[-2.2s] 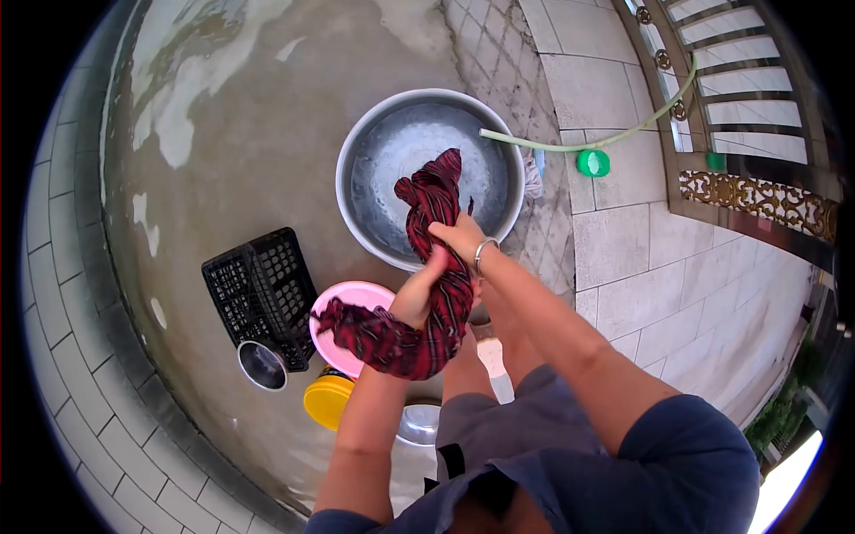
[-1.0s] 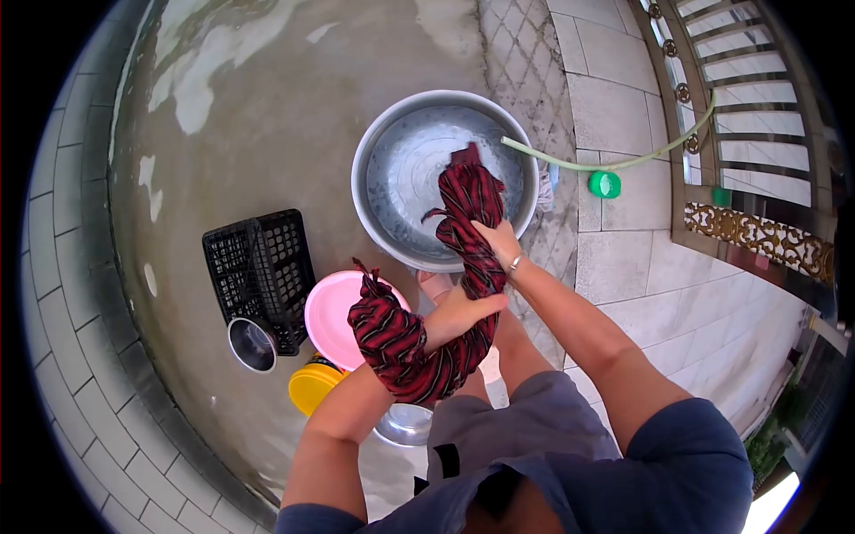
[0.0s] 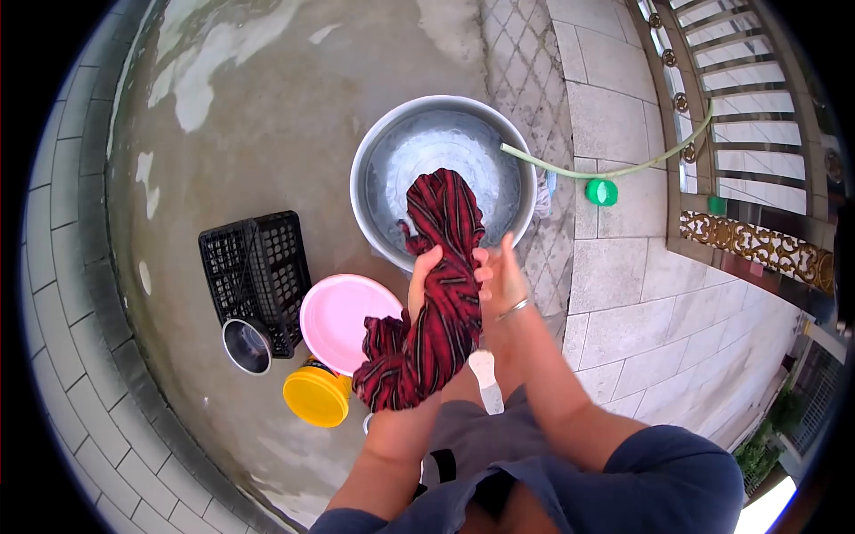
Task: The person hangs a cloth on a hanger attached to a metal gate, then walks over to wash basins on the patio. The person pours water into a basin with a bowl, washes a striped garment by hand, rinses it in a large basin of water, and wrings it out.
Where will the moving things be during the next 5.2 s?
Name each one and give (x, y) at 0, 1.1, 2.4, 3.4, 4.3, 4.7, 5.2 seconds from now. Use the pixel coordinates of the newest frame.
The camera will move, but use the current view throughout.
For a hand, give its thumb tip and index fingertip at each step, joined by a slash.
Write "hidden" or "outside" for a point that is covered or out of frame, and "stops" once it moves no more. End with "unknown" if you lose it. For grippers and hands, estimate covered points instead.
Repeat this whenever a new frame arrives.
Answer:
red and black striped garment: (442, 296) (448, 309) (425, 315) (423, 334) (435, 298) (454, 328) (413, 323)
left hand: (429, 248)/(475, 252) (473, 271)/(474, 261) (490, 302)/(476, 271) (466, 329)/(463, 288) (435, 254)/(458, 244) (490, 307)/(508, 285) (496, 279)/(484, 246)
right hand: (501, 233)/(473, 252) (446, 231)/(458, 217) (453, 226)/(455, 229) (430, 212)/(449, 227) (476, 196)/(450, 212) (526, 195)/(503, 195) (456, 204)/(472, 205)

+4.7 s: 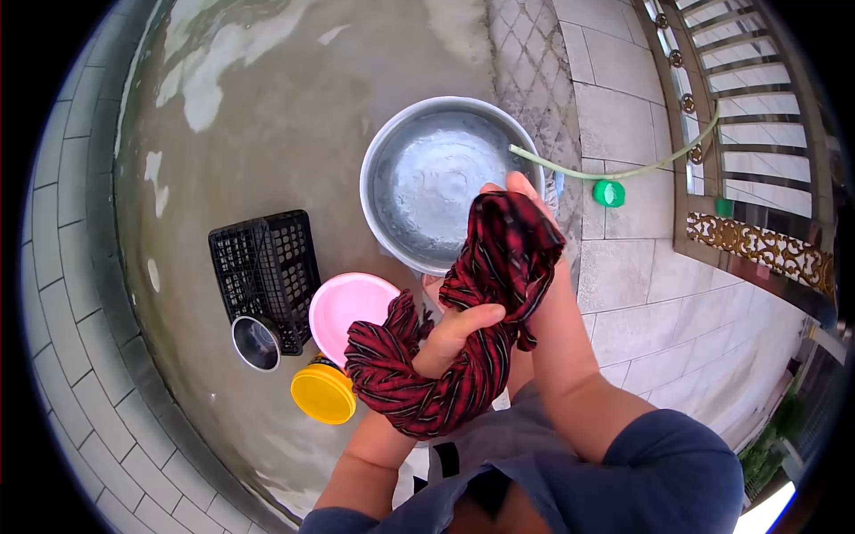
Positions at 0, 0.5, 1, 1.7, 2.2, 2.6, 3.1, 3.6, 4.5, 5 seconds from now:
red and black striped garment: (462, 326) (422, 321) (431, 312) (406, 365) (403, 323) (387, 373) (415, 345) (413, 333) (397, 184) (383, 192)
left hand: (497, 306)/(514, 285) (503, 279)/(492, 247) (484, 260)/(484, 238) (515, 313)/(510, 277) (478, 276)/(468, 255) (521, 355)/(515, 312) (506, 319)/(494, 279) (491, 291)/(488, 266) (394, 263)/(394, 252) (395, 296)/(283, 263)
right hand: (533, 198)/(511, 198) (465, 206)/(481, 207) (459, 180)/(477, 178) (447, 249)/(457, 252) (411, 226)/(418, 223) (448, 296)/(458, 296) (439, 279)/(447, 278) (428, 263)/(438, 265) (476, 187)/(468, 131) (570, 110)/(512, 103)

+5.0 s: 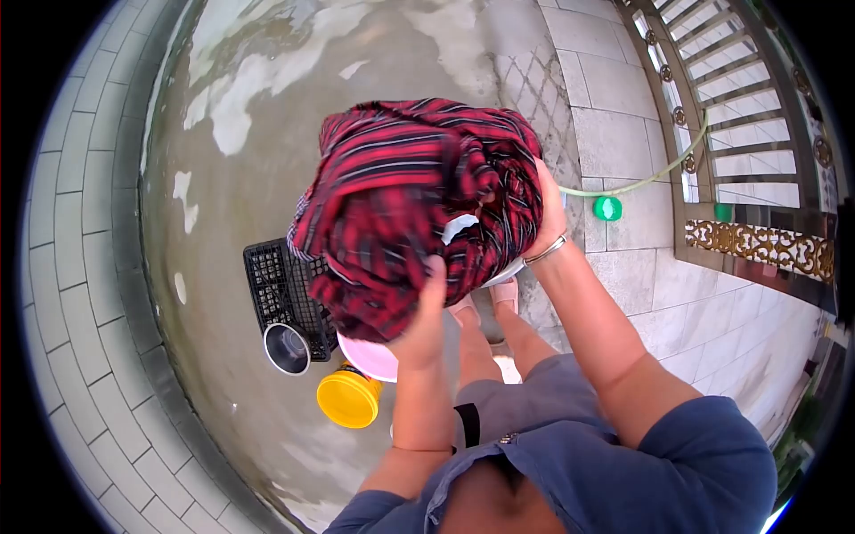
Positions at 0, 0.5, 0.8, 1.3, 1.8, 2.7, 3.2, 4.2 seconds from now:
red and black striped garment: (418, 204) (482, 229) (480, 213) (473, 214) (459, 260) (475, 281) (470, 263) (494, 264)
left hand: (425, 262)/(363, 240) (513, 334)/(516, 290) (487, 281)/(452, 235) (386, 268)/(403, 236) (424, 250)/(432, 265) (458, 275)/(498, 276) (495, 274)/(488, 265) (478, 246)/(523, 253)
right hand: (526, 150)/(490, 150) (487, 204)/(455, 206) (502, 186)/(476, 185) (546, 181)/(521, 165) (513, 202)/(494, 203) (505, 230)/(477, 246) (477, 227)/(489, 221) (520, 194)/(503, 185)

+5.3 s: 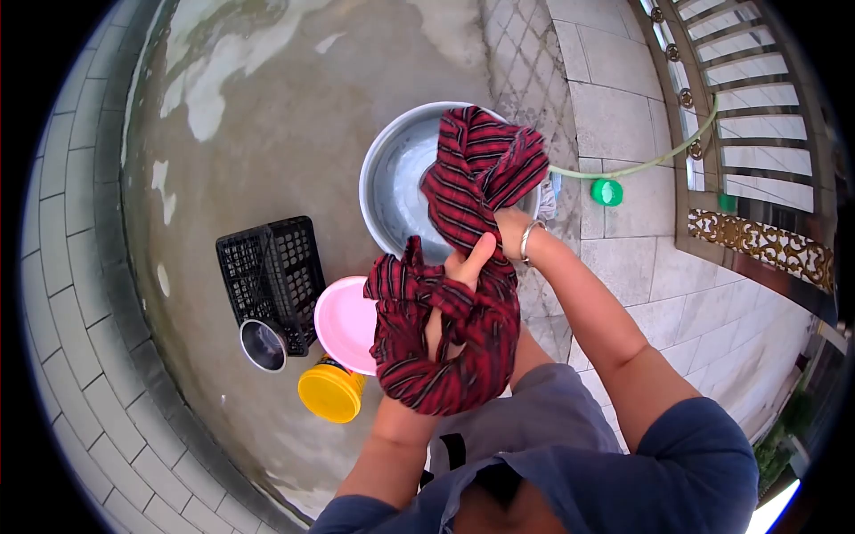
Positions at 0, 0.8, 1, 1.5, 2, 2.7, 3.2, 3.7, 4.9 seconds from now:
red and black striped garment: (468, 276) (432, 310) (429, 313) (439, 314) (446, 336) (463, 335) (454, 330) (463, 348) (491, 343)
left hand: (486, 237)/(490, 232) (503, 308)/(491, 286) (496, 296)/(483, 271) (504, 285)/(503, 268) (523, 307)/(509, 282) (522, 318)/(518, 280) (500, 296)/(489, 264) (502, 316)/(500, 277) (535, 286)/(551, 299)
right hand: (487, 229)/(489, 224) (468, 242)/(468, 222) (458, 233)/(463, 217) (520, 221)/(469, 212) (494, 226)/(497, 213) (574, 179)/(508, 174) (527, 203)/(482, 210) (535, 229)/(487, 226) (592, 208)/(536, 216)

